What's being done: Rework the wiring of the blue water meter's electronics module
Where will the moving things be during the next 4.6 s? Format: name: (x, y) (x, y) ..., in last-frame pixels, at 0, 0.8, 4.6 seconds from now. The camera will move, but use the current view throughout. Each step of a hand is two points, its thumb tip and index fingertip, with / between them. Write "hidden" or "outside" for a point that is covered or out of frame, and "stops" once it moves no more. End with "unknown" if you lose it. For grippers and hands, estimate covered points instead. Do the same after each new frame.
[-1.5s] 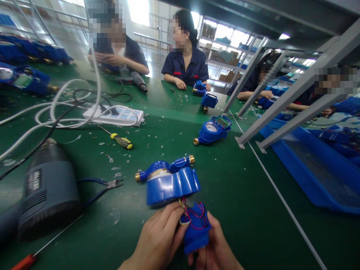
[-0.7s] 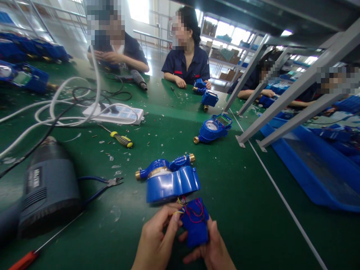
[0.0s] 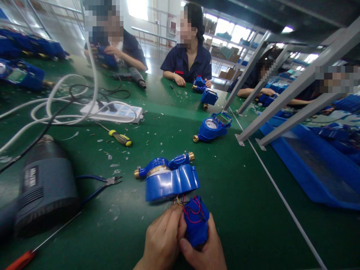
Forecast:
blue electronics module with wires: (196, 221) (198, 219) (194, 213)
left hand: (181, 217)/(185, 211) (160, 229)/(165, 220) unknown
right hand: (181, 240)/(195, 209) (203, 215)/(194, 222) (200, 235)/(197, 191)

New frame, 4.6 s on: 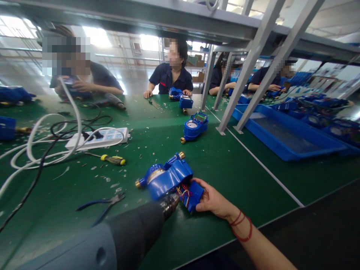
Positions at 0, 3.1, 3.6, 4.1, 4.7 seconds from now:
blue electronics module with wires: (193, 197) (198, 199) (199, 201) (196, 206) (194, 208)
right hand: (199, 209)/(192, 181) (205, 208)/(200, 190) (205, 212)/(206, 194) (197, 218)/(205, 201) (191, 227)/(202, 205)

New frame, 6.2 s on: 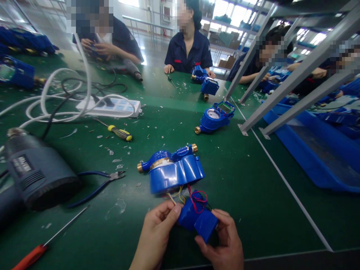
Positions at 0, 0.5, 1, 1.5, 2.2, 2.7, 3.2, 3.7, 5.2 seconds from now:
blue electronics module with wires: (197, 217) (197, 216) (199, 218) (203, 222) (207, 228) (202, 225) (200, 213) (188, 233) (191, 229)
left hand: (180, 206)/(182, 216) (186, 201)/(186, 207) (181, 208)/(183, 210) (195, 215)/(205, 199) (198, 211)/(202, 204) (192, 208)/(198, 210) (182, 210)/(191, 207) (174, 224)/(186, 225) (163, 220)/(169, 217)
right hand: (200, 235)/(212, 214) (199, 237)/(211, 217) (200, 242)/(213, 216) (198, 244)/(213, 219) (198, 255)/(216, 222) (190, 267)/(210, 225) (204, 242)/(211, 208) outside/(188, 204) outside/(192, 204)

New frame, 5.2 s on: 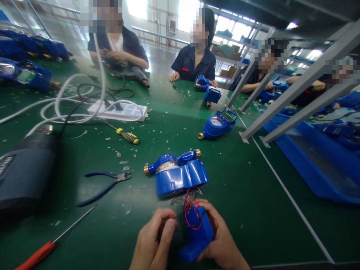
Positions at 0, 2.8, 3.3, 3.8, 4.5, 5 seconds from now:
blue electronics module with wires: (196, 231) (184, 231) (185, 228) (191, 234) (191, 234) (192, 231)
right hand: outside/(197, 207) (199, 224)/(199, 205) (214, 231)/(191, 203) (211, 234)/(189, 211) (205, 243)/(187, 208) (216, 231)/(190, 208)

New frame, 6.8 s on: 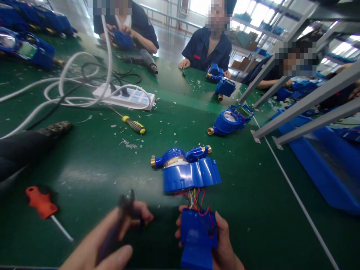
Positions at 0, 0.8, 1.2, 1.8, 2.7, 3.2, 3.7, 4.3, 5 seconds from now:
blue electronics module with wires: (198, 236) (199, 237) (198, 237) (199, 238) (197, 238) (190, 232) stops
blue-handled cutting pliers: (124, 218) (173, 211) (175, 212) (177, 212) (173, 220) hidden hidden (174, 216) (174, 210)
left hand: (121, 231)/(141, 208) (157, 221)/(178, 200) (156, 215)/(175, 198) (158, 216)/(174, 199) (151, 242)/(169, 207) unknown
right hand: (213, 208)/(183, 210) (213, 208)/(186, 211) (210, 208)/(186, 211) (210, 206)/(186, 210) (214, 219)/(188, 208) (197, 253)/(193, 202) (190, 266)/(189, 203) (203, 251)/(188, 202) (202, 250)/(187, 202)

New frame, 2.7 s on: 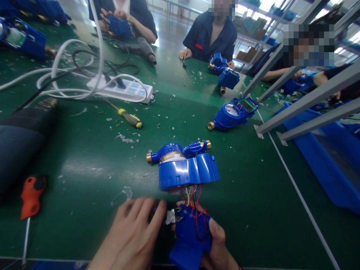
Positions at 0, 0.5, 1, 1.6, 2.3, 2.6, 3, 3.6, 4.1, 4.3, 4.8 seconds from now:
blue electronics module with wires: (191, 236) (184, 230) (184, 228) (185, 227) (185, 229) (185, 229) (185, 229) (186, 230) (186, 230) (187, 231) (190, 232)
blue-handled cutting pliers: (168, 217) hidden hidden (169, 214) (169, 207) (171, 206) (170, 207) (169, 212) (172, 208) stops
right hand: (210, 218)/(184, 205) (190, 253)/(189, 199) (183, 265)/(185, 199) (196, 252)/(184, 199) (194, 251)/(183, 199) (195, 248)/(183, 199) (192, 248)/(183, 199) (196, 252)/(184, 200) (196, 247)/(184, 199) (203, 247)/(187, 199) (211, 232)/(196, 201)

